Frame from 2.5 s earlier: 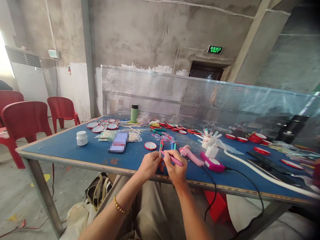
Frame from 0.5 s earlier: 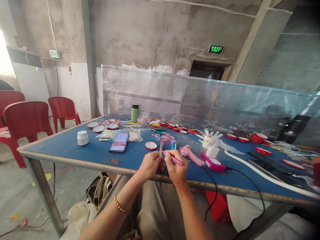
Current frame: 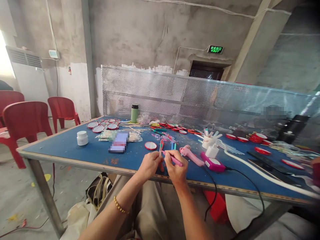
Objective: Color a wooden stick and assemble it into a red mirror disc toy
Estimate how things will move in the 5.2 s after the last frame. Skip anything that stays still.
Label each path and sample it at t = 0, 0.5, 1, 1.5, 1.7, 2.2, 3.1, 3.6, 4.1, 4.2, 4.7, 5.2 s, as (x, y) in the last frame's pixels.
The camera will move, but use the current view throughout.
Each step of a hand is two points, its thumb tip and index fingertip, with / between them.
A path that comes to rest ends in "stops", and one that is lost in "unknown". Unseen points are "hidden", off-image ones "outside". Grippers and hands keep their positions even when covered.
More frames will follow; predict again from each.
pink marker: (173, 159) (173, 158) (173, 159) (173, 159) (173, 159) (173, 159) (174, 159) (173, 159) (174, 159) (175, 159) (184, 152) (174, 135)
right hand: (168, 152)/(165, 156) (169, 152)/(166, 156) (167, 153)/(164, 156) (168, 152)/(166, 156) (169, 152)/(166, 156) (168, 152)/(165, 156) (169, 152)/(166, 157) (168, 152)/(165, 156) (170, 152)/(167, 156) (171, 152)/(168, 155) (176, 146)/(172, 146) (171, 132)/(168, 135)

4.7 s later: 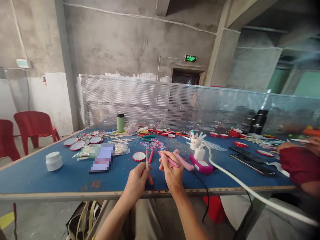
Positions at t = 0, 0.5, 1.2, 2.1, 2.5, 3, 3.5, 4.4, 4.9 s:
wooden craft stick: (147, 160) (147, 162) (148, 162) (149, 162) (149, 162) (149, 162) (149, 162) (149, 161) (142, 142)
pink marker: (170, 161) (160, 142) (165, 143) (160, 151) (156, 157) stops
blue marker: (160, 155) (160, 155) (160, 155) (160, 155) hidden hidden hidden (161, 139) (155, 139)
left hand: (149, 167)/(151, 171) (150, 169)/(151, 178) (150, 169)/(149, 182) (151, 169)/(149, 183) (151, 170)/(150, 182) (151, 170)/(150, 184) (151, 169)/(150, 184) (151, 168)/(151, 178) (148, 149)/(149, 153)
right hand: (163, 154)/(159, 154) (157, 138)/(155, 142) (162, 140)/(161, 145) (162, 147)/(156, 147) (161, 149)/(156, 149) (162, 149)/(161, 153) (159, 153)/(158, 156) (172, 131)/(167, 138) (163, 134)/(162, 141)

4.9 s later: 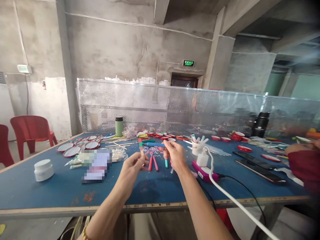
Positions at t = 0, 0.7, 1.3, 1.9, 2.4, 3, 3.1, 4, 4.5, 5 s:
wooden craft stick: (142, 149) (140, 144) (144, 147) (149, 148) (152, 151) (146, 162) (146, 162) (150, 166) (146, 165) (136, 166)
blue marker: (155, 145) (138, 145) (141, 146) (148, 169) (156, 150) (171, 151) (174, 151) (170, 177) (170, 181) (155, 179)
left hand: (148, 156)/(148, 160) (147, 149)/(147, 154) (150, 151)/(150, 156) (153, 155)/(152, 164) (157, 159)/(156, 166) (152, 168)/(151, 174) (152, 169)/(151, 175) (154, 173)/(154, 179) (149, 173)/(149, 180) (142, 172)/(141, 179)
right hand: (163, 139)/(162, 146) (146, 165)/(148, 169) (158, 163)/(155, 168) (151, 153)/(149, 164) (159, 148)/(155, 144) (165, 144)/(161, 146) (166, 142)/(164, 141) (163, 170)/(160, 171) (162, 174)/(160, 174) (148, 172)/(146, 173)

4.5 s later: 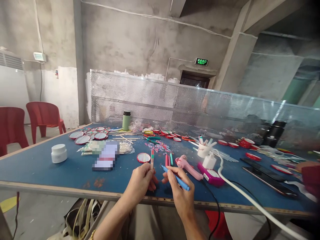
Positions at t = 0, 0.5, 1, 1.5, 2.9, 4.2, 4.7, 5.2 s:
wooden craft stick: (152, 161) (143, 160) (148, 160) stops
blue marker: (177, 179) (163, 175) (167, 174) (166, 179) (162, 179) stops
left hand: (155, 169)/(154, 175) (148, 167)/(147, 173) (152, 166)/(153, 172) (152, 169)/(151, 178) (149, 170)/(148, 179) stops
right hand: (169, 171)/(166, 171) (156, 167)/(153, 168) (160, 167)/(156, 168) (159, 170)/(156, 170) (156, 171)/(152, 171) stops

